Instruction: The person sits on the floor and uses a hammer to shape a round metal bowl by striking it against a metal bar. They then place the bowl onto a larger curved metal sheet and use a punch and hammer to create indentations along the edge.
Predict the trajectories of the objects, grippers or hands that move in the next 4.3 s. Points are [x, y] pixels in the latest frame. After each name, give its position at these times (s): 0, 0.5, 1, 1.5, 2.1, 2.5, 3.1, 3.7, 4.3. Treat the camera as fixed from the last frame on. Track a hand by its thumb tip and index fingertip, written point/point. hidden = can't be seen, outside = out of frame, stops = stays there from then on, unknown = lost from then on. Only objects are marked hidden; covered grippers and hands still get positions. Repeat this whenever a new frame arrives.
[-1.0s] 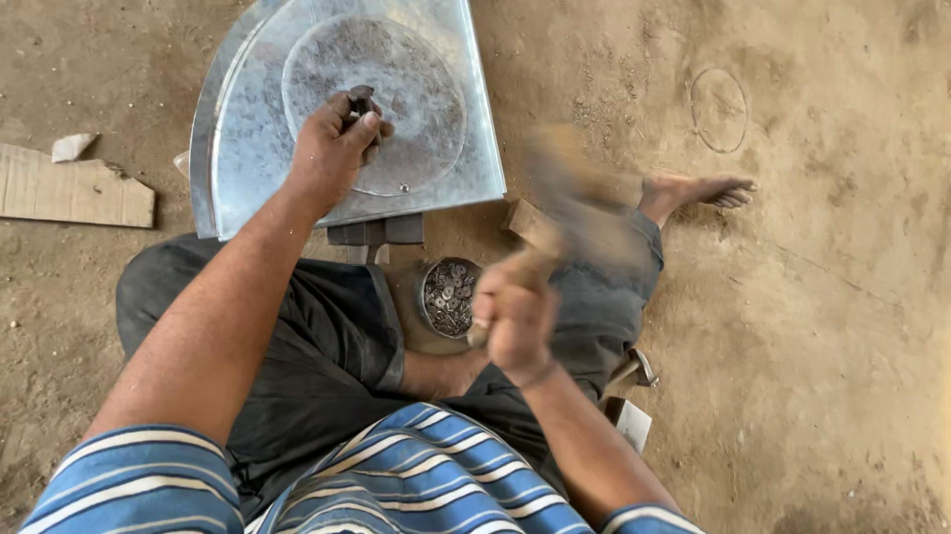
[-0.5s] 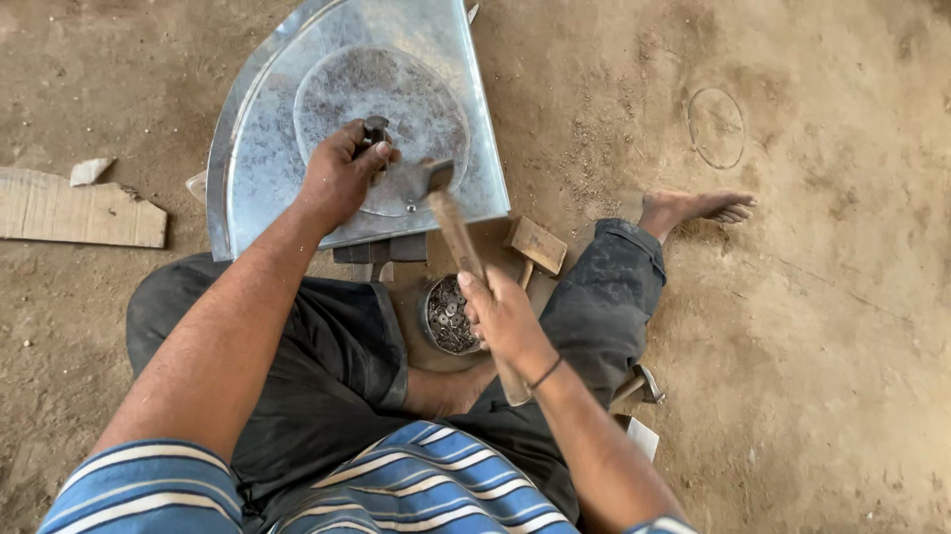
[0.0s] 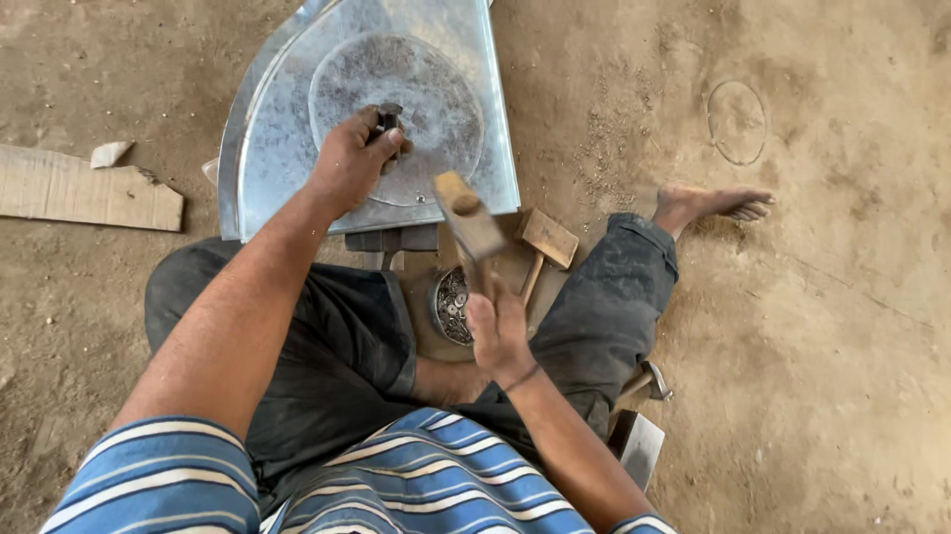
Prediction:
wooden-handled metal hammer: [474, 249] [467, 238] [460, 243] [473, 249] [501, 259] [474, 254] [460, 241] [493, 248] [531, 299]
dark metal punch: [386, 122] [382, 120] [385, 124] [387, 127] [415, 175] [408, 137] [408, 137] [402, 141] [411, 177]
left hand: [411, 120]/[410, 122] [410, 117]/[411, 124] [405, 130]/[395, 124] [414, 120]/[404, 123] [430, 202]/[412, 167] [424, 160]/[404, 136] [416, 161]/[402, 140] [424, 168]/[396, 144] [431, 187]/[401, 171]
right hand: [476, 278]/[471, 293] [473, 277]/[473, 303] [468, 275]/[464, 304] [473, 275]/[473, 302] [496, 282]/[491, 313] [475, 287]/[471, 309] [469, 272]/[472, 296] [487, 278]/[487, 303] [507, 326]/[523, 309]

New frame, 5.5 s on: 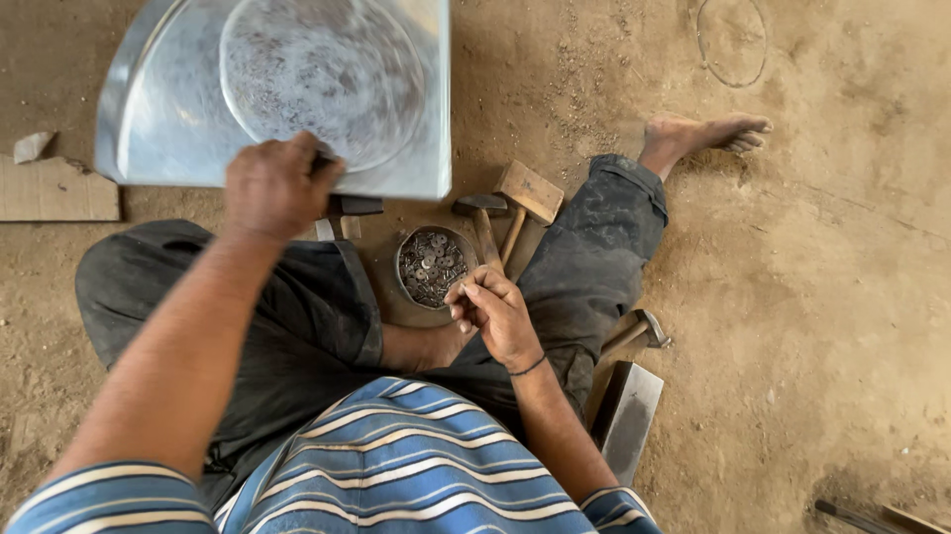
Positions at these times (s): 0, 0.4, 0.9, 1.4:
dark metal punch: [319, 157] [392, 214] [210, 188] [203, 117]
quarter-circle metal sheet with round disc: [297, 77] [333, 109] [313, 116] [316, 79]
left hand: [336, 156]/[306, 147] [395, 210]/[369, 202] [228, 163]/[160, 124] [212, 105]/[189, 76]
right hand: [471, 287]/[467, 292] [456, 299]/[467, 295] [463, 281]/[466, 277] [387, 309]/[388, 307]

